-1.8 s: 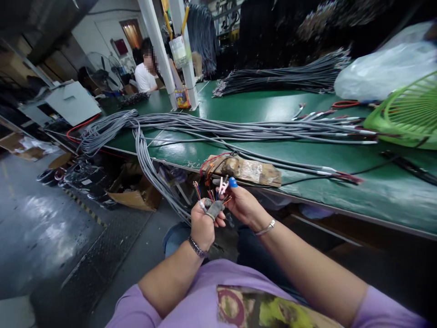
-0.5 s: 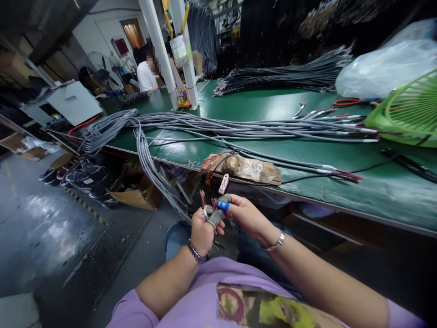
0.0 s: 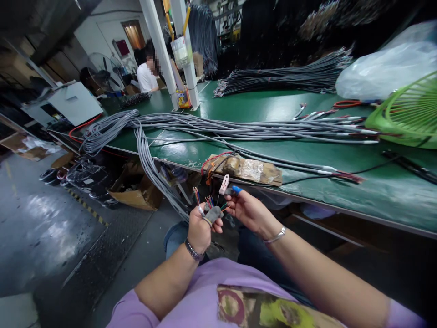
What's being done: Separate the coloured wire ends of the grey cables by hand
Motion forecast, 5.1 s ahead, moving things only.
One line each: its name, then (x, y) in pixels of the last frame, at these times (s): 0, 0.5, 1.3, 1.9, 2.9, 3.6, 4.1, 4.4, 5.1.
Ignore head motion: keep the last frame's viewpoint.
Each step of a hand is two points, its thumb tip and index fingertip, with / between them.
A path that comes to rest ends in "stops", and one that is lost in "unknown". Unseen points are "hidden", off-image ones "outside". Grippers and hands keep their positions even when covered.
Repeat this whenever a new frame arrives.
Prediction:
left hand: (219, 206)/(218, 215) (220, 197)/(220, 206) (218, 205)/(217, 213) (219, 199)/(218, 206) (218, 205)/(215, 213) (212, 203)/(211, 211) (218, 198)/(216, 206) (221, 196)/(219, 204) (219, 208)/(218, 215)
right hand: (230, 187)/(229, 193) (232, 175)/(222, 186) (236, 191)/(227, 199) (228, 179)/(221, 189) (232, 202)/(226, 205) (217, 204)/(223, 210) (228, 176)/(223, 186) (230, 175)/(225, 187) (219, 202)/(219, 205)

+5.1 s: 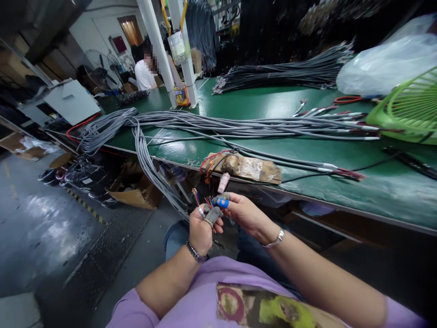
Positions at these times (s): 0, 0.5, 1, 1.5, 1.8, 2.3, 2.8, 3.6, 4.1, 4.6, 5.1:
left hand: (218, 207)/(217, 214) (211, 201)/(211, 208) (214, 196)/(213, 203) (219, 193)/(216, 201) (218, 195)/(215, 202) (219, 196)/(214, 203) (214, 203)/(213, 207) (220, 203)/(219, 200) (222, 200)/(220, 198) (214, 207)/(214, 207) (224, 219)/(228, 218)
right hand: (218, 201)/(218, 204) (217, 202)/(220, 206) (230, 170)/(222, 184) (229, 172)/(222, 181) (228, 172)/(224, 182) (233, 174)/(225, 185) (220, 201)/(223, 204) (224, 181)/(222, 190) (230, 171)/(222, 181) (236, 181)/(232, 190) (221, 210)/(218, 205)

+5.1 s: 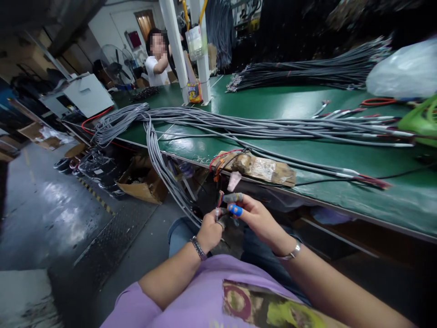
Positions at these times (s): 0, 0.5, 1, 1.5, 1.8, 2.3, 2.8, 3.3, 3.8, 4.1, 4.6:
left hand: (232, 217)/(236, 216) (233, 217)/(230, 222) (231, 215)/(227, 217) (234, 216)/(230, 220) (226, 210)/(227, 213) (230, 212)/(230, 220) (234, 217)/(234, 222) (232, 216)/(231, 223) (231, 214)/(229, 222) (230, 208)/(231, 216) (232, 198)/(235, 204)
right hand: (230, 208)/(227, 203) (232, 210)/(235, 211) (231, 210)/(232, 211) (227, 206)/(230, 210) (230, 205)/(233, 211) (235, 200)/(233, 207) (228, 205)/(230, 209) (231, 206)/(233, 209) (232, 202)/(233, 207) (241, 180)/(234, 190) (242, 173)/(230, 184)

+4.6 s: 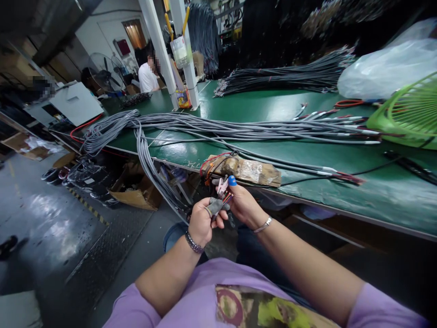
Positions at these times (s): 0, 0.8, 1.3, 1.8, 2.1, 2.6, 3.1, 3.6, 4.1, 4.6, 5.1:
left hand: (222, 202)/(225, 208) (222, 208)/(225, 215) (219, 202)/(221, 207) (219, 205)/(221, 211) (217, 205)/(219, 211) (219, 203)/(220, 207) (217, 209)/(219, 215) (221, 212)/(221, 218) (215, 206)/(216, 212) (220, 201)/(221, 207) (221, 201)/(220, 208)
right hand: (230, 177)/(220, 188) (225, 178)/(221, 186) (228, 176)/(220, 186) (233, 176)/(224, 188) (228, 178)/(222, 185) (226, 175)/(220, 184) (223, 203)/(222, 206) (220, 208)/(223, 211) (227, 199)/(226, 205) (227, 177)/(222, 186) (228, 175)/(223, 185)

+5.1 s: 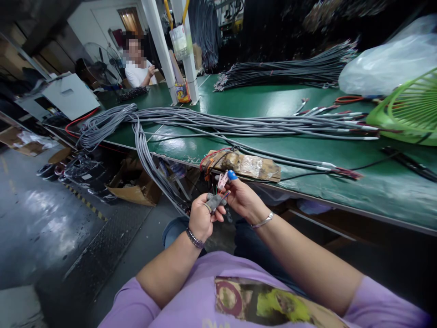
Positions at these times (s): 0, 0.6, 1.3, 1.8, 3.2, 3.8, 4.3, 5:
left hand: (221, 196)/(220, 203) (218, 201)/(219, 208) (219, 197)/(221, 203) (219, 199)/(220, 205) (217, 197)/(218, 202) (226, 209)/(224, 214) (219, 204)/(219, 211) (221, 197)/(221, 205)
right hand: (228, 170)/(223, 180) (226, 174)/(222, 181) (226, 173)/(223, 179) (232, 170)/(222, 182) (233, 174)/(221, 187) (222, 203)/(221, 205) (224, 206)/(227, 209) (231, 171)/(222, 184)

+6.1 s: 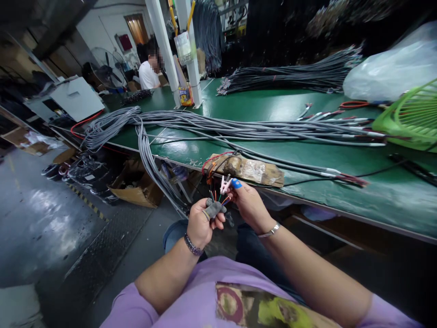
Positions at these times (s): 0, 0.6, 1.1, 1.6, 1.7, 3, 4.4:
left hand: (221, 203)/(222, 209) (221, 201)/(222, 206) (222, 211)/(220, 218) (219, 210)/(218, 218) (218, 210)/(217, 218) (222, 200)/(221, 206) (220, 211)/(220, 217)
right hand: (232, 179)/(227, 188) (232, 175)/(223, 186) (220, 206)/(218, 205) (218, 206)/(221, 209) (218, 206)/(221, 208) (229, 173)/(224, 185) (223, 208)/(221, 209)

